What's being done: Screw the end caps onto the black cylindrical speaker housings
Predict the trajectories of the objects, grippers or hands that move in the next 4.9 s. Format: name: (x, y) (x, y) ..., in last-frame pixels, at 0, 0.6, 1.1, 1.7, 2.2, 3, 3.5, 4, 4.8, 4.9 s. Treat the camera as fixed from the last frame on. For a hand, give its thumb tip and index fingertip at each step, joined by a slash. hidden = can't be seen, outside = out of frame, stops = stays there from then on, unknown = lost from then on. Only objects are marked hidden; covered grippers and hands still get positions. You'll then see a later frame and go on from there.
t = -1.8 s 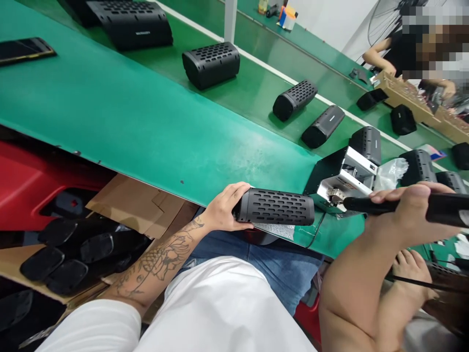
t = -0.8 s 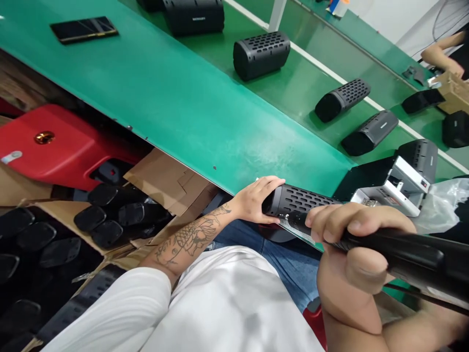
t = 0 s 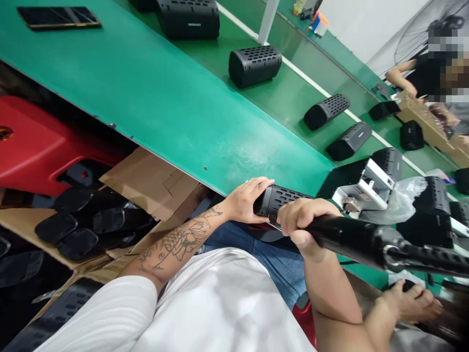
black electric screwdriver: (344, 238) (458, 229) (425, 213) (448, 257) (413, 245) (435, 218) (432, 236) (398, 227) (425, 228) (432, 220)
black cylindrical speaker housing: (282, 203) (296, 229) (291, 234) (283, 202) (285, 202) (284, 202) (288, 204) stops
left hand: (270, 220)/(274, 182) (271, 260)/(283, 247) (280, 241)/(314, 237) (288, 217)/(301, 189) (289, 218)/(304, 189) (292, 222)/(303, 189) (280, 220)/(302, 193) (278, 216)/(302, 194) stops
right hand: (293, 241)/(303, 231) outside (418, 195)/(412, 204) (436, 257)/(426, 247) (381, 238)/(382, 237) (431, 202)/(434, 207) (455, 226)/(440, 229) (375, 233)/(358, 220) (399, 225)/(384, 218) (451, 202)/(440, 210)

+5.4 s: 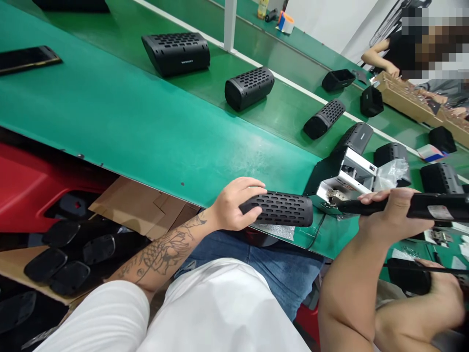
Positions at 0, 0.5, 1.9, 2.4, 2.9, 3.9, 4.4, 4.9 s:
black electric screwdriver: (403, 205) (329, 251) (381, 246) (378, 242) (376, 239) (426, 247) (399, 262) (382, 264)
black cylindrical speaker housing: (276, 208) (270, 210) (295, 122) (301, 117) (305, 113) stops
black cylindrical speaker housing: (249, 88) (249, 88) (249, 88) (249, 88) (278, 67) (275, 212) stops
left hand: (259, 210)/(268, 193) (251, 227)/(253, 189) (271, 129)/(260, 137) unknown
right hand: (406, 189)/(400, 197) (303, 291)/(296, 245) (409, 269)/(371, 240) unknown

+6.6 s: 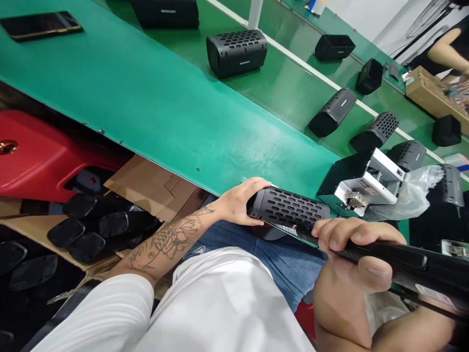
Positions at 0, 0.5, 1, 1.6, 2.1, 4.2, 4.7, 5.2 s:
black electric screwdriver: (388, 261) (387, 260) (427, 206) (457, 243) (451, 243) hidden (322, 245) (396, 278)
left hand: (262, 224)/(272, 185) (263, 225)/(273, 185) (264, 222)/(276, 185) (263, 225)/(274, 185) (248, 192)/(253, 184) (267, 226)/(276, 187) (269, 227)/(278, 189) (269, 230)/(265, 194)
right hand: (371, 264)/(357, 243) (364, 268)/(351, 248) (430, 187)/(426, 200) outside outside unknown

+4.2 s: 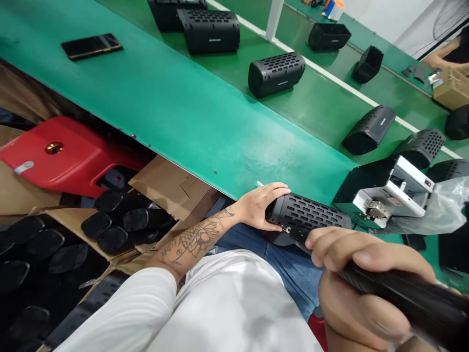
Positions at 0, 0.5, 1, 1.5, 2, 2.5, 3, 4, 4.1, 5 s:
black electric screwdriver: hidden (350, 254) (435, 294) outside outside outside (452, 278) outside outside (429, 272)
black cylindrical speaker housing: (309, 218) (302, 214) (305, 216) (298, 217) (299, 206) (300, 207) (301, 207) (306, 212) stops
left hand: (281, 230)/(293, 191) (283, 231)/(294, 194) (283, 234)/(281, 198) (289, 249)/(316, 256) (306, 231)/(308, 189) (307, 230)/(310, 189) (309, 230)/(310, 190) (294, 230)/(319, 198) (284, 228)/(308, 193) (274, 224)/(288, 187)

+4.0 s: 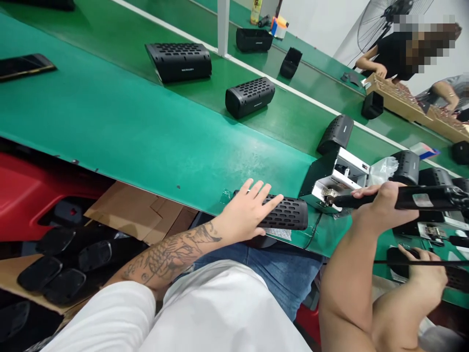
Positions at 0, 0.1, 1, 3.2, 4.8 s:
black electric screwdriver: (396, 198) (395, 200) (337, 244) (292, 241) (337, 216)
black cylindrical speaker housing: (271, 211) (271, 211) (260, 213) (258, 215) (305, 107)
left hand: (264, 231)/(280, 196) (254, 231)/(269, 194) (245, 229)/(250, 191) (253, 231)/(259, 192) (297, 113)/(288, 116)
right hand: (384, 182)/(387, 187) (385, 186)/(388, 191) (307, 235)/(310, 230) (260, 237)/(271, 231) (344, 216)/(327, 207)

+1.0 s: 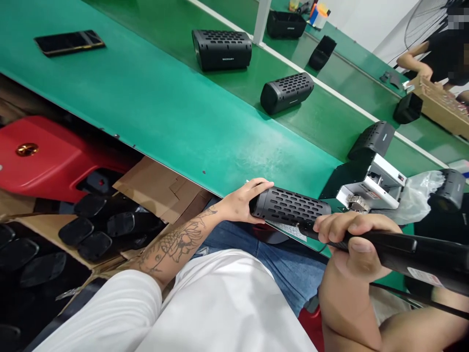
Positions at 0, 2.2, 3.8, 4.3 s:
black electric screwdriver: (388, 251) (348, 239) (380, 224) (299, 181)
black cylindrical speaker housing: (291, 208) (287, 209) (349, 104) (355, 105)
left hand: (263, 222)/(274, 185) (271, 225)/(283, 188) (331, 111)/(319, 113) (240, 96)/(233, 91)
right hand: (352, 237)/(353, 233) (310, 231)/(316, 226) (389, 225)/(368, 212) (301, 172)/(291, 172)

